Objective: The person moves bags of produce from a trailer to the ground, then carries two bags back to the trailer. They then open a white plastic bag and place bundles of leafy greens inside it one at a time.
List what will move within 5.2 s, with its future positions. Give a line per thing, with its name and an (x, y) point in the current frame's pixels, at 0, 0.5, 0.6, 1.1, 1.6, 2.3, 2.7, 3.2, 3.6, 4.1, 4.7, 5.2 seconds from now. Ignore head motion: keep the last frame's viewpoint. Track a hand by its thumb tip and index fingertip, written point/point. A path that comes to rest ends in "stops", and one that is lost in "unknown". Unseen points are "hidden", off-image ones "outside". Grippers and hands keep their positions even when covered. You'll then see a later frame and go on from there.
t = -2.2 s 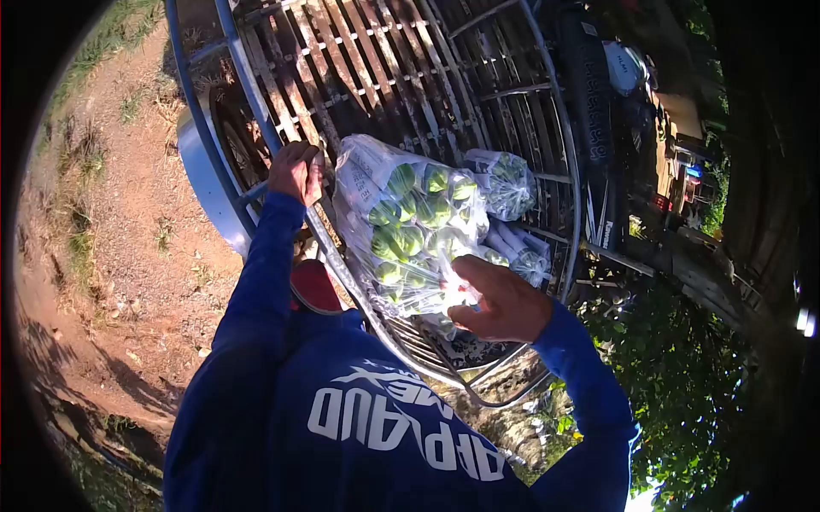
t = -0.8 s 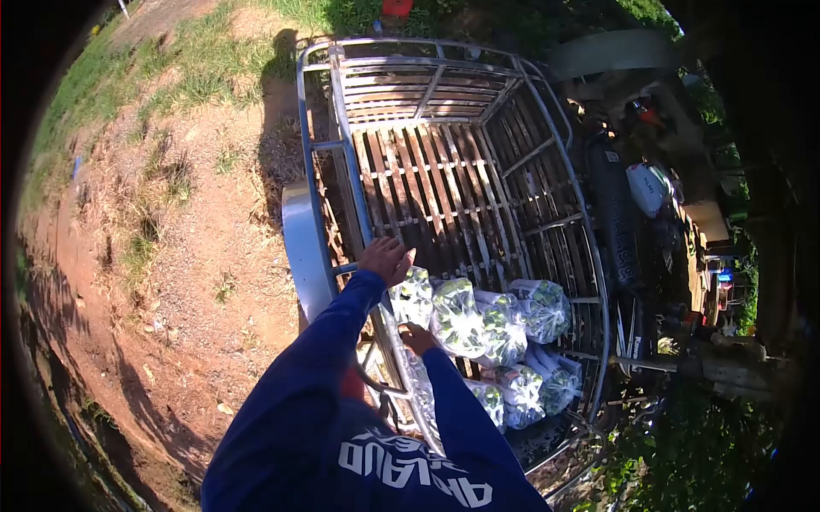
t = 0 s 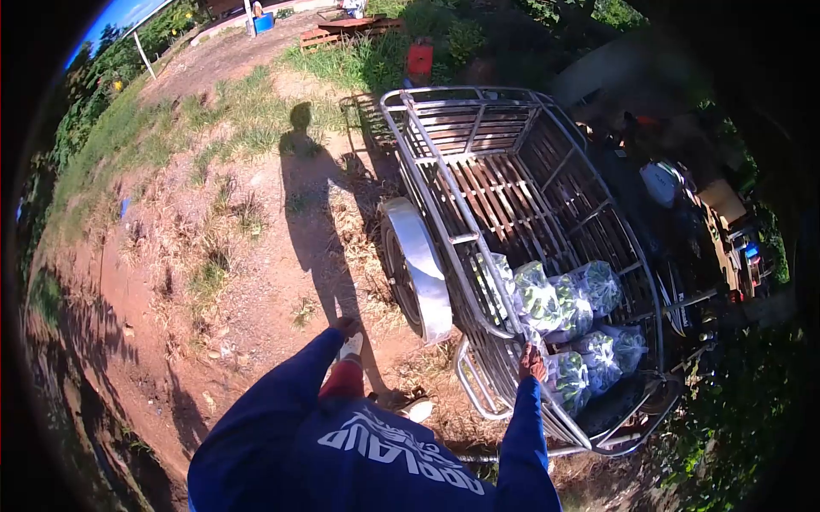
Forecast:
left hand: (361, 324)/(357, 332) (216, 324)/(222, 332) (212, 314)/(214, 320) (217, 219)/(219, 226) (247, 147)/(244, 150) (333, 74)/(330, 79) (406, 64)/(403, 66) (481, 72)/(478, 73) (508, 71)/(504, 69) (557, 85)/(555, 85) (626, 124)/(624, 122) (647, 149)/(645, 149)
right hand: (528, 347)/(532, 349) (512, 274)/(523, 281) (484, 223)/(494, 237) (396, 140)/(413, 136) (389, 136)/(407, 137) (389, 127)/(401, 126) (397, 116)/(401, 127) (497, 81)/(495, 86) (549, 80)/(548, 84) (600, 91)/(600, 94) (623, 143)/(620, 143) (659, 194)/(656, 192)

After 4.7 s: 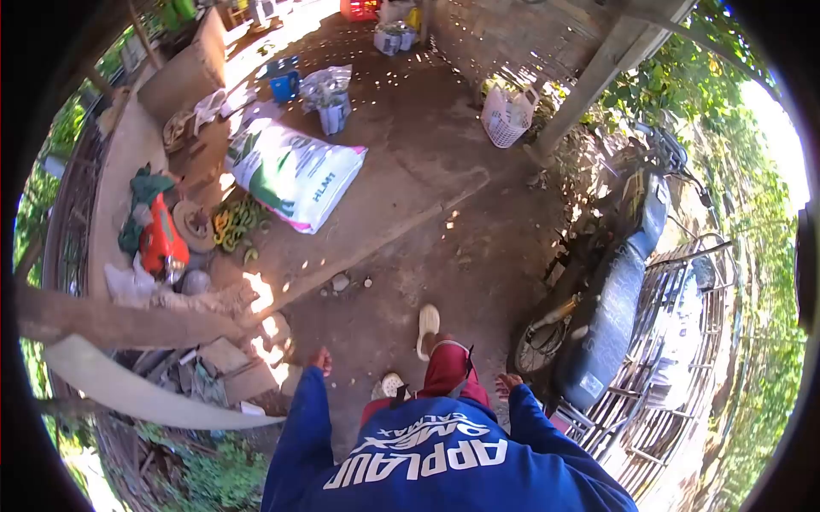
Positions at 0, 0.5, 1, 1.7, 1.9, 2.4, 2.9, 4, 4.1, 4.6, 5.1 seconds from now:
left hand: (326, 349)/(327, 357) (346, 265)/(347, 269) (360, 169)/(360, 171) (358, 71)/(361, 74) (362, 72)/(360, 74) (372, 36)/(372, 39) (369, 7)/(370, 9) (391, 18)/(388, 19) stops
right hand: (496, 376)/(493, 381) (482, 229)/(480, 236) (475, 143)/(477, 146) (456, 67)/(456, 74) (451, 59)/(452, 62) (437, 18)/(439, 20) (429, 8)/(431, 11) (400, 21)/(402, 22) stops

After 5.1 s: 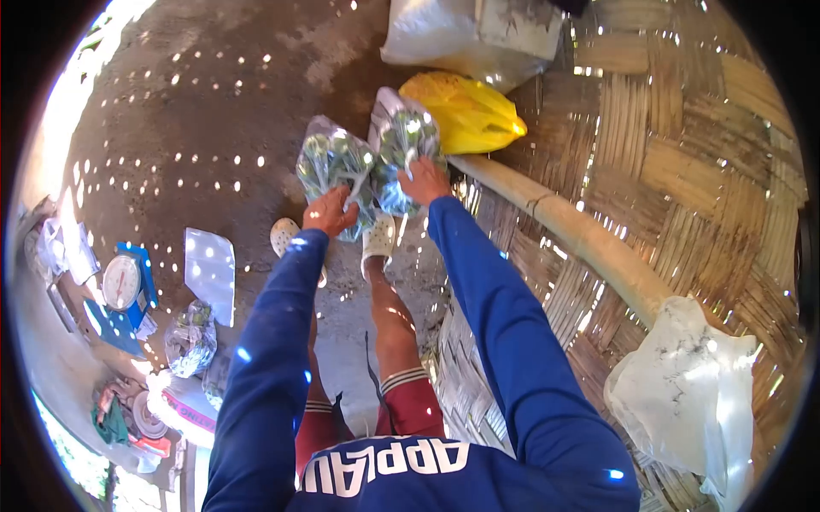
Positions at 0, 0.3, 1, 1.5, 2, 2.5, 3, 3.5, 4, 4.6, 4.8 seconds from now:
clear bag of green vegetables: (336, 169) (310, 182) (263, 408) (347, 442) (375, 465) (371, 484) (360, 479) (347, 488) (333, 487) (327, 483) (330, 491)
clear bag of green vegetables: (405, 145) (400, 173) (417, 215) (355, 342) (281, 447) (272, 489) (269, 494) (270, 496) (267, 481) (288, 494) (298, 494)
left hand: (353, 206)/(345, 196) (305, 235)/(300, 231) (286, 457)/(277, 451) (349, 474)/(352, 469) (389, 486)/(388, 483) (388, 505)/(385, 502) (366, 493)/(373, 495) (356, 500)/(354, 498) (341, 496)/(339, 495) (329, 490)/(327, 489) (327, 499)/(326, 498)
right hand: (401, 175)/(413, 172) (403, 224)/(411, 219) (436, 281)/(443, 256) (349, 427)/(361, 407) (278, 492)/(285, 486) outside outside outside (267, 498)/(268, 496) (289, 508)/(288, 505) (299, 508)/(298, 505)

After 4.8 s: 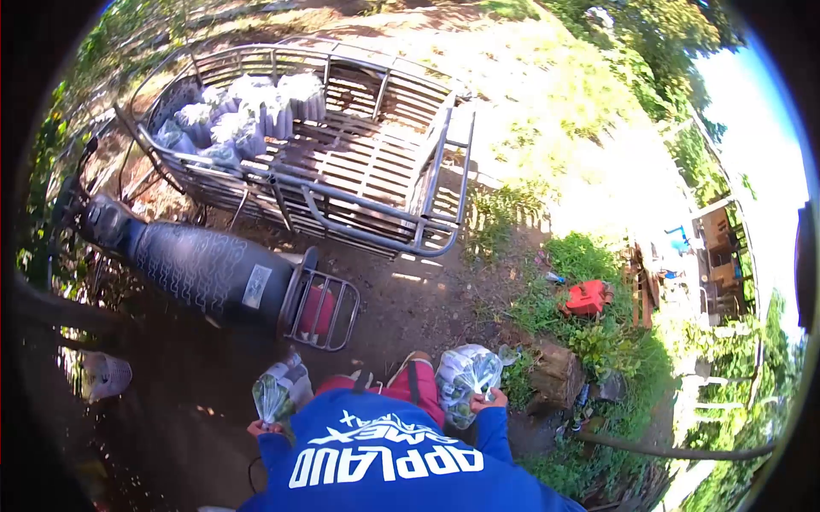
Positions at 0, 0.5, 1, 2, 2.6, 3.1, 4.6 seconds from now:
clear bag of green vegetables: (282, 389) (242, 417) (259, 179) (287, 167) (249, 181) stops
clear bag of green vegetables: (468, 380) (486, 280) (487, 249) (514, 179) (350, 76) (247, 119) (281, 129)
left hand: (257, 421)/(259, 421) (207, 435)/(218, 434) (217, 110)/(219, 110) (282, 141)/(280, 143) (246, 159)/(238, 161) (227, 145)/(224, 149) (314, 129)/(315, 141)
right hand: (492, 390)/(483, 394) (503, 290)/(499, 299) (510, 266)/(508, 270) (567, 159)/(567, 166) (379, 41)/(373, 52) (266, 112)/(265, 119) (420, 199)/(417, 192)

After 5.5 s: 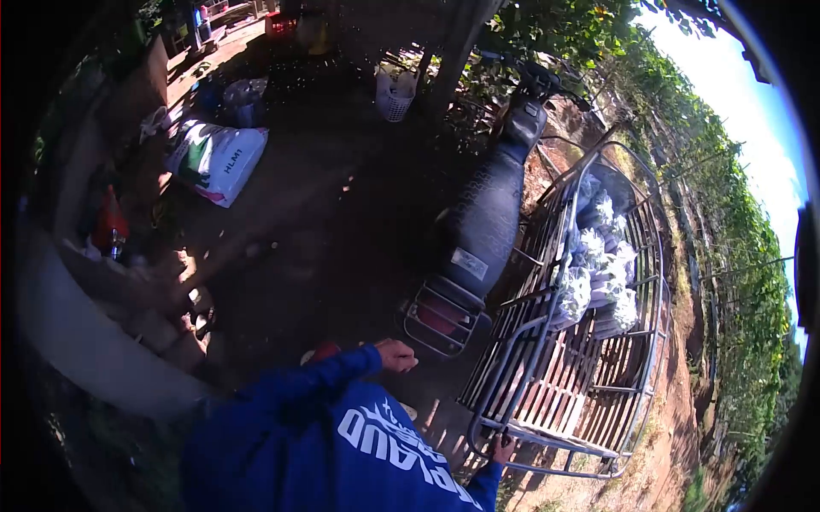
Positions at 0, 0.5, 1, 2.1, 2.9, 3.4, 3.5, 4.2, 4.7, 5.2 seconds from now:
clear bag of green vegetables: (247, 113) (247, 113) (247, 113) (247, 113) (247, 113) (247, 113) (247, 113) (247, 113) (244, 104) (239, 98)
left hand: (416, 362)/(405, 369) (244, 262)/(244, 274) (263, 254)/(265, 263) (281, 120)/(282, 126) (261, 87)/(262, 87) (235, 94)/(239, 94) (235, 98)/(239, 97) (241, 81)/(243, 83) (241, 87)/(236, 90) (241, 88)/(237, 91)
right hand: (496, 436)/(507, 435) (415, 394)/(411, 399) (383, 246)/(380, 251) (392, 124)/(391, 134) (337, 60)/(339, 63) (301, 56)/(304, 58) (292, 54)/(294, 56) (244, 73)/(245, 73) (233, 88)/(236, 88) (233, 86)/(236, 86)

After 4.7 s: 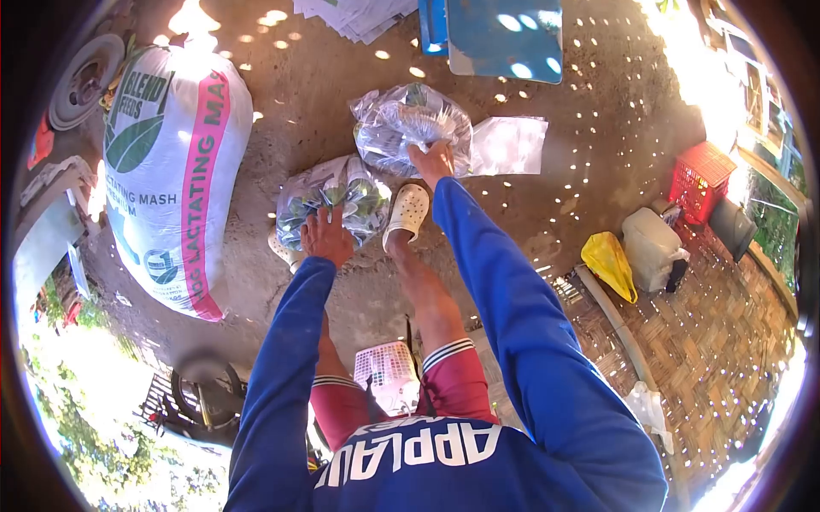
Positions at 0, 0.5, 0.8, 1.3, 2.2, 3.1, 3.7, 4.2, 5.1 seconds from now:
clear bag of green vegetables: (333, 205) (332, 205) (328, 209) (323, 206) (288, 243) (207, 484) (184, 498) (166, 488) (134, 477)
clear bag of dark vegetables with newspaper: (413, 129) (411, 130) (409, 132) (408, 133) (411, 170) (214, 418) (129, 442) (112, 412) (96, 407)
left hand: (344, 234)/(339, 209) (340, 232)/(340, 212) (330, 257)/(320, 244) (351, 230)/(338, 222) (299, 266)/(310, 272) (209, 487)/(214, 481) (194, 501)/(195, 500) (175, 492)/(175, 491) (148, 489)/(146, 487)
right hand: (412, 148)/(435, 145) (416, 150)/(432, 149) (413, 149)/(428, 148) (412, 149)/(425, 158) (429, 193)/(451, 187) (219, 489)/(231, 493) (121, 467)/(119, 466) (102, 430)/(100, 427) (92, 419)/(91, 416)

